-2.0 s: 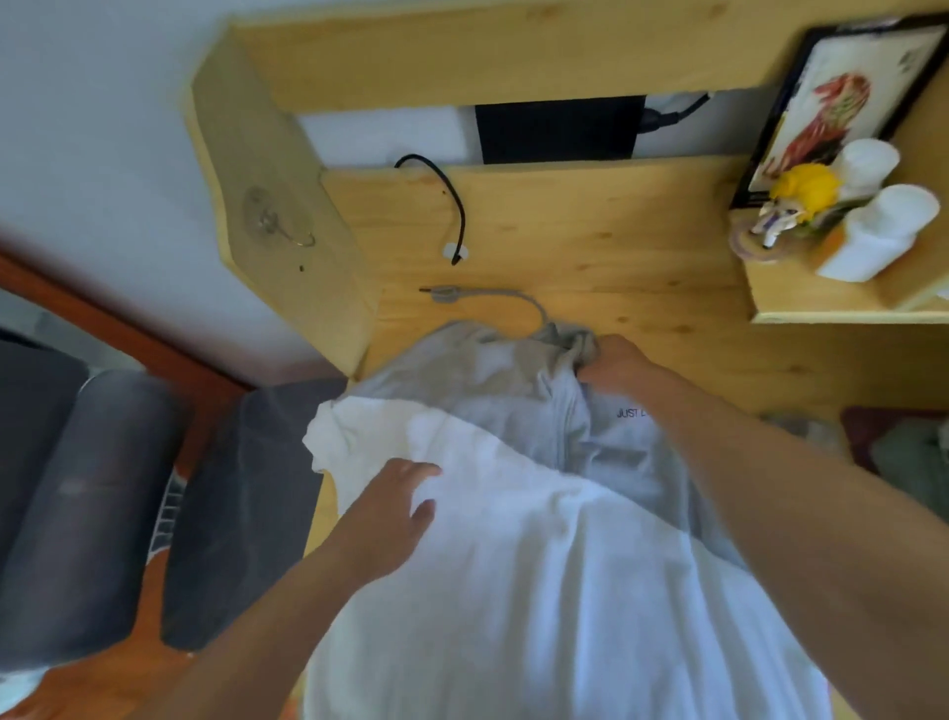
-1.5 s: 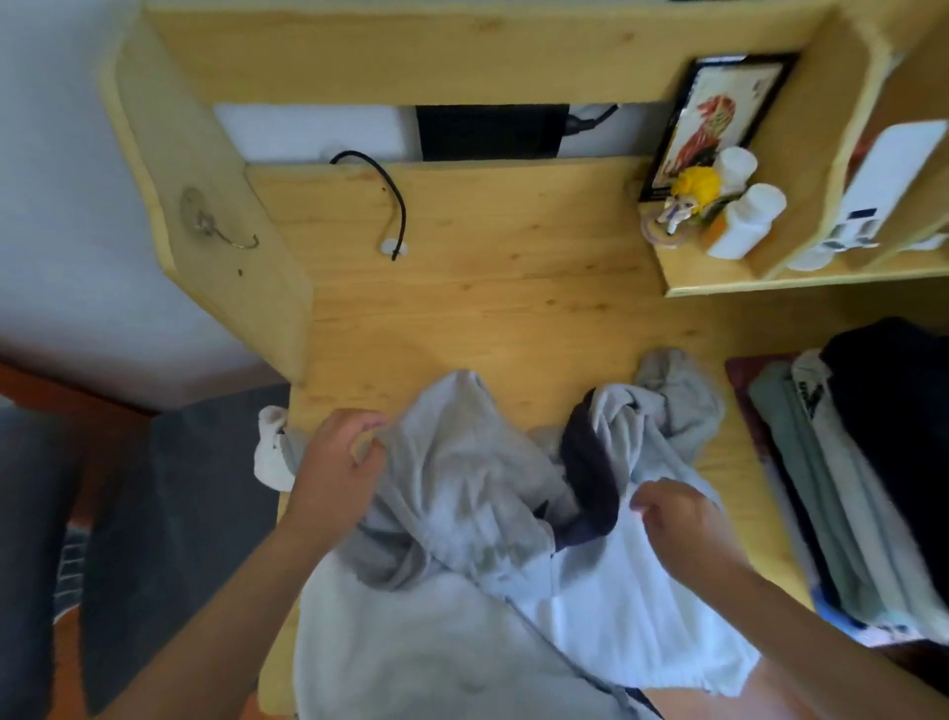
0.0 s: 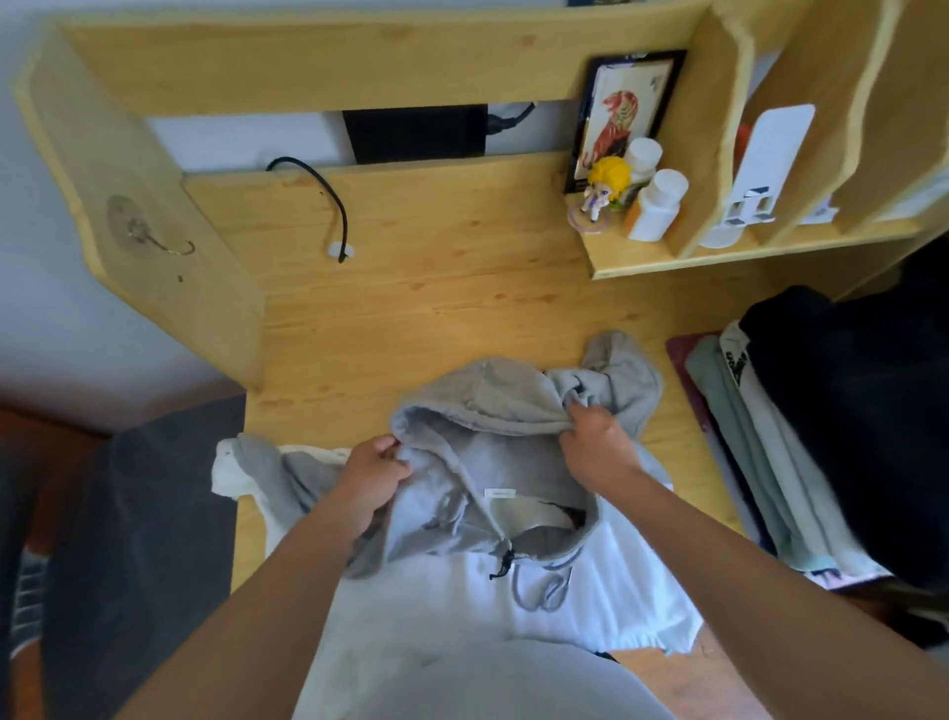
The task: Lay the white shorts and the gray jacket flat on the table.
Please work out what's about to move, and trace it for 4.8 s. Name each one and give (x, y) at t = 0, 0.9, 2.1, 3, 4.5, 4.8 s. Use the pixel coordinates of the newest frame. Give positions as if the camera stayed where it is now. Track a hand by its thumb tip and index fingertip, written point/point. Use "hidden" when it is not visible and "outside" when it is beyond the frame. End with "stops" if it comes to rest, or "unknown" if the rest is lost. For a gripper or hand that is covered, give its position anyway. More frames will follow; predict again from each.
gray and white hooded jacket: (482, 542) (471, 476) (497, 476) (499, 503) (468, 491) (501, 475)
left hand: (408, 467)/(409, 452) (309, 488)/(301, 463) (114, 621)/(92, 599) (278, 420)/(273, 411) (466, 471)/(462, 429) (458, 456)/(462, 418)
right hand: (577, 430)/(569, 408) (541, 445)/(538, 406) (440, 483)/(448, 439) (474, 522)/(470, 500) (632, 380)/(656, 390) (834, 296)/(839, 290)

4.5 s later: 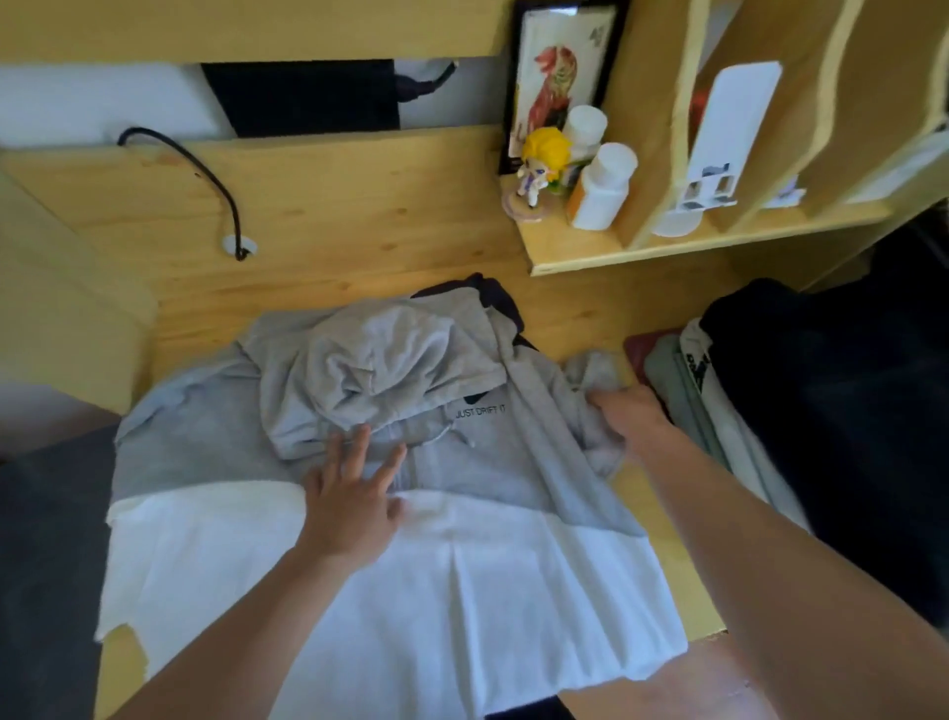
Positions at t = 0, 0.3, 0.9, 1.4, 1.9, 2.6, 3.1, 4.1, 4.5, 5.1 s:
gray and white hooded jacket: (415, 512) (434, 508) (432, 504) (424, 513) (422, 526) (401, 547) (420, 538) (424, 527) (420, 516) (419, 527)
left hand: (400, 502)/(397, 450) (391, 483)/(397, 438) (402, 489)/(401, 439) (302, 507)/(307, 477) (285, 498)/(294, 495) (198, 237)/(219, 250) (270, 540)/(294, 545) (301, 412)/(296, 418) (245, 365)/(254, 370) (236, 410)/(250, 366)
right hand: (586, 388)/(614, 397) (810, 293)/(816, 286) (699, 348)/(699, 289) (450, 378)/(438, 347) (504, 488)/(491, 470) (410, 196)/(414, 195) (521, 504)/(516, 506) (500, 379)/(524, 377) (502, 349)/(497, 348) (520, 340)/(502, 337)

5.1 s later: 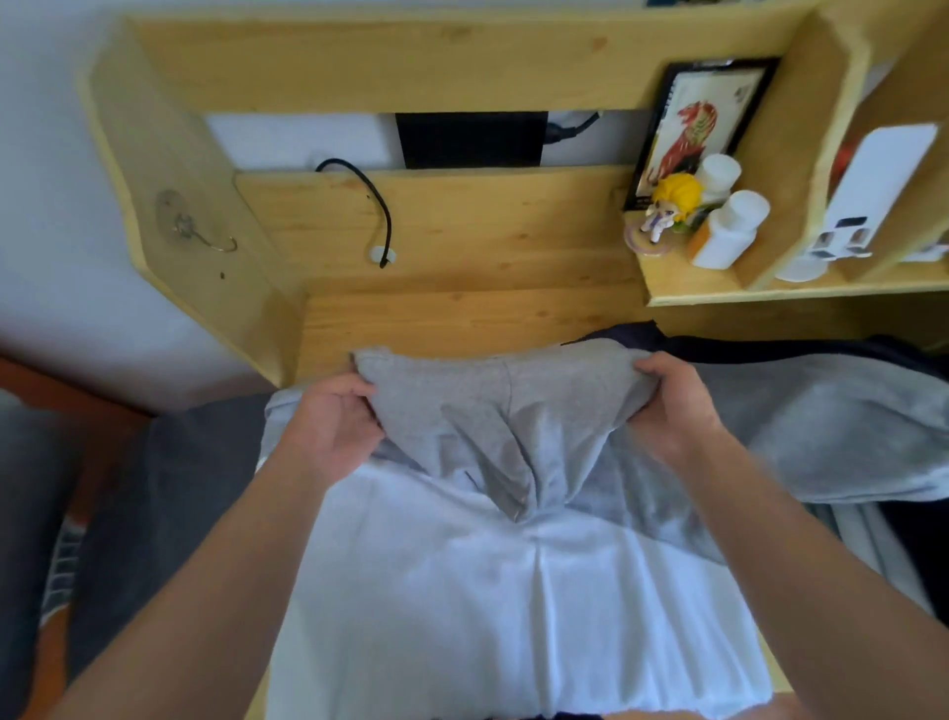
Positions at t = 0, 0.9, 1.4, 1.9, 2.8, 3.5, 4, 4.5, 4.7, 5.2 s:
gray and white hooded jacket: (519, 520) (520, 534) (519, 558) (515, 518) (511, 529) (515, 528) (511, 505) (522, 506) stops
left hand: (384, 393)/(397, 359) (365, 398)/(370, 380) (322, 341)/(359, 356) (410, 469)/(417, 472) (427, 506)/(438, 517) (389, 381)/(402, 385) (476, 406)/(472, 374) (361, 382)/(349, 353) (317, 350)/(325, 346) (401, 341)/(378, 342)
right hand: (629, 364)/(608, 359) (659, 358)/(654, 364) (652, 344)/(636, 347) (599, 475)/(583, 477) (585, 499)/(578, 512) (599, 373)/(600, 383) (529, 386)/(538, 355) (458, 417)/(474, 366) (480, 496)/(470, 434) (473, 435)/(471, 414)

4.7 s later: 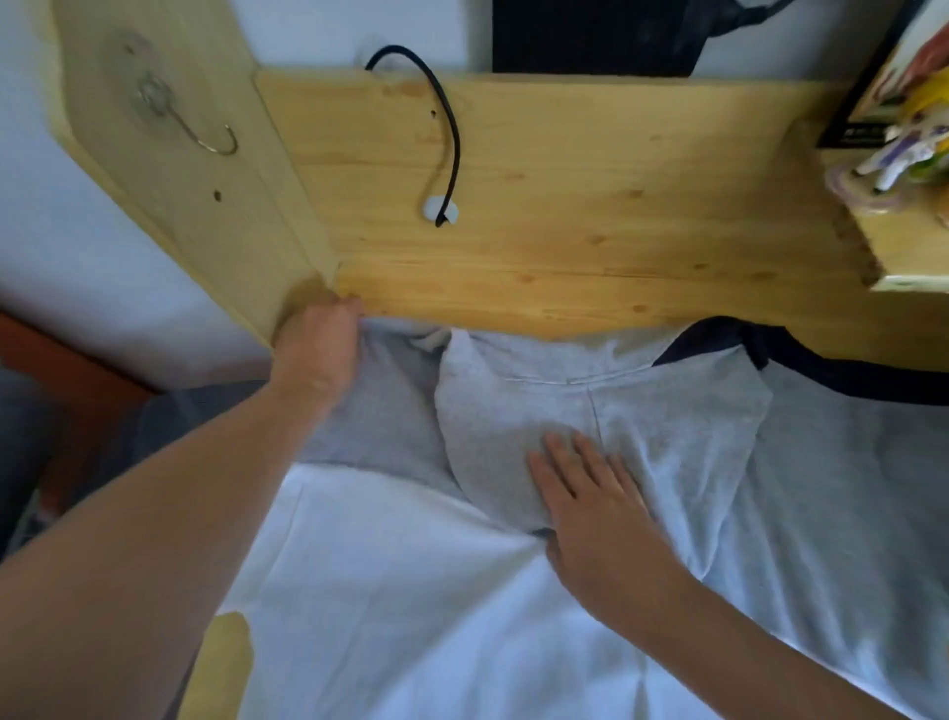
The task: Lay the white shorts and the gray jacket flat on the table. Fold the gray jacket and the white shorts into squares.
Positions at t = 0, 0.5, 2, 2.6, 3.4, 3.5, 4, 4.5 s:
gray and white hooded jacket: (608, 572) (607, 580) (575, 575) (601, 596) (601, 596) (601, 596) (511, 593) (340, 639)
left hand: (343, 328)/(354, 325) (454, 325)/(422, 327) (614, 588)/(619, 601) (583, 420)/(568, 372) (176, 600)/(198, 607) (171, 593)/(194, 623) (170, 563)/(195, 541) outside
right hand: (547, 555)/(538, 462) (552, 467)/(545, 434) (729, 337)/(719, 332) (636, 372)/(654, 328) (477, 492)/(492, 435) (444, 478)/(468, 425) (364, 484)/(388, 432) (364, 484)/(387, 432)

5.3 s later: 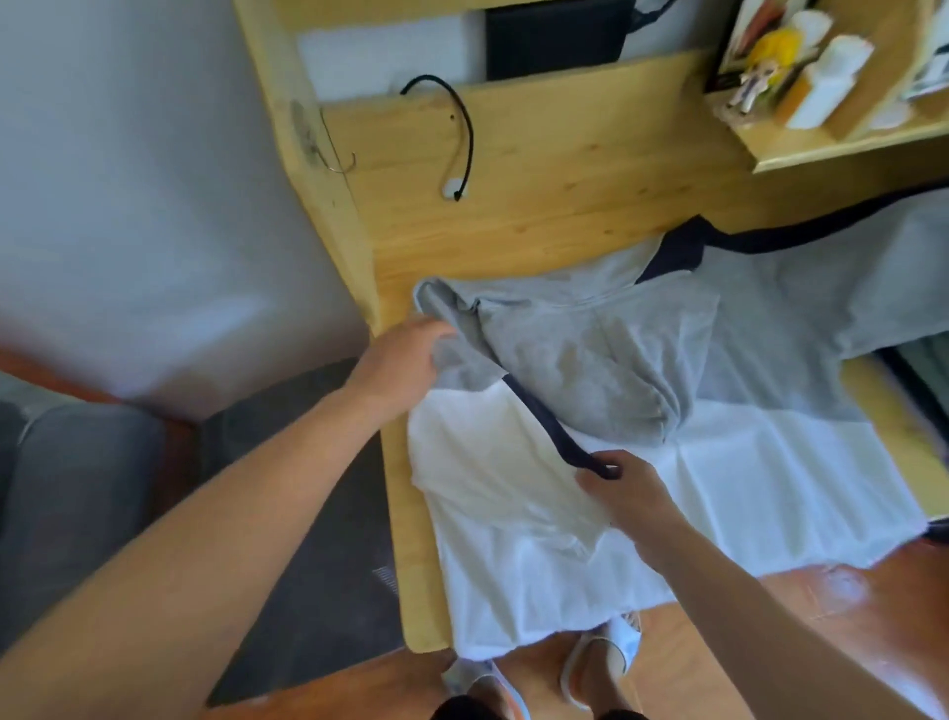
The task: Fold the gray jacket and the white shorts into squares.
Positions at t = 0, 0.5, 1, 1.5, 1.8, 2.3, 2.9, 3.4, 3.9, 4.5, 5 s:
gray and white hooded jacket: (652, 423) (654, 428) (644, 426) (640, 426) (640, 426) (640, 426) (716, 406) (678, 414) (629, 423) (639, 424) (638, 429)
left hand: (417, 354)/(451, 335) (409, 301)/(420, 313) (409, 286)/(418, 299) (512, 390)/(480, 349) (503, 385)/(472, 347) (559, 516)/(541, 468) (707, 457)/(680, 438) (701, 391)/(723, 408) (658, 447)/(661, 449) (712, 469)/(712, 458) (696, 458)/(679, 457)
right hand: (576, 476)/(579, 466) (611, 478)/(600, 445) (611, 512)/(599, 477) (580, 461)/(584, 421) (558, 462)/(563, 418) (721, 445)/(718, 406) outside (816, 470)/(769, 403) (789, 423)/(766, 368) (803, 315)/(762, 296) (705, 256)/(699, 227)

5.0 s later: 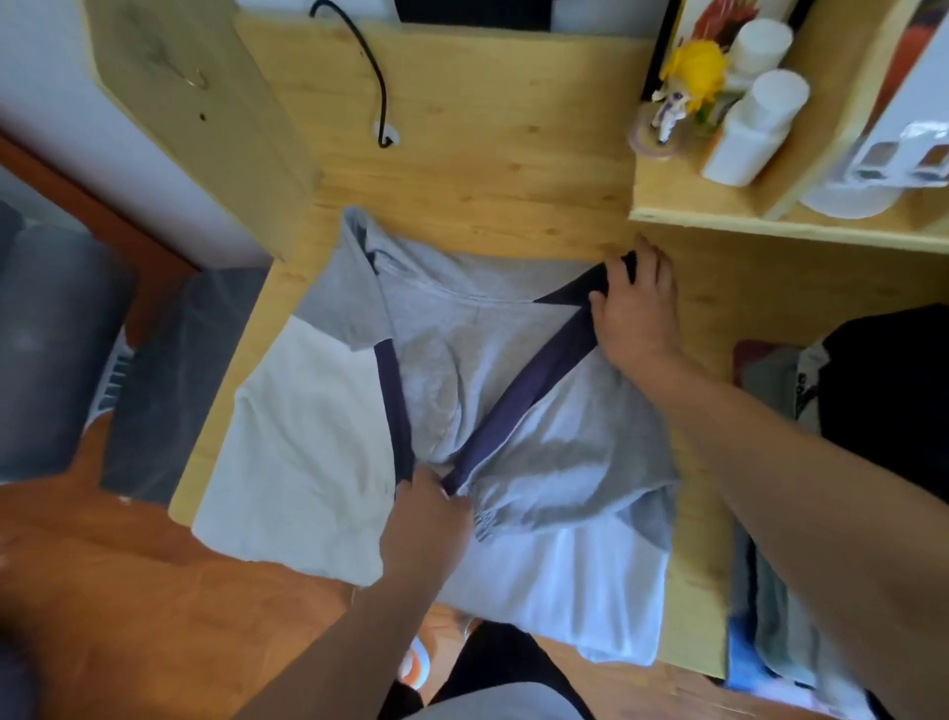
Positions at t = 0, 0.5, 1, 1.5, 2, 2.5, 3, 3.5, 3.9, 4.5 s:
gray and white hooded jacket: (452, 438) (459, 414) (451, 400) (458, 420) (429, 429) (452, 418) (456, 419) (453, 419) (468, 410) (441, 434)
left hand: (457, 488)/(449, 480) (405, 401)/(403, 357) (388, 419)/(382, 371) (235, 442)/(210, 411) (237, 512)/(264, 504) (110, 481)/(105, 492) (227, 397)/(236, 396) (309, 268)/(319, 257) (381, 224)/(377, 235) (409, 218)/(421, 229)
right hand: (598, 296)/(615, 261) (488, 391)/(513, 345) (522, 401)/(561, 364) (452, 423)/(475, 384) (212, 449)/(293, 429) (265, 510)/(270, 489) (339, 501)/(363, 471) (261, 473)/(279, 470) (310, 546)/(312, 536) (384, 646)/(394, 645)

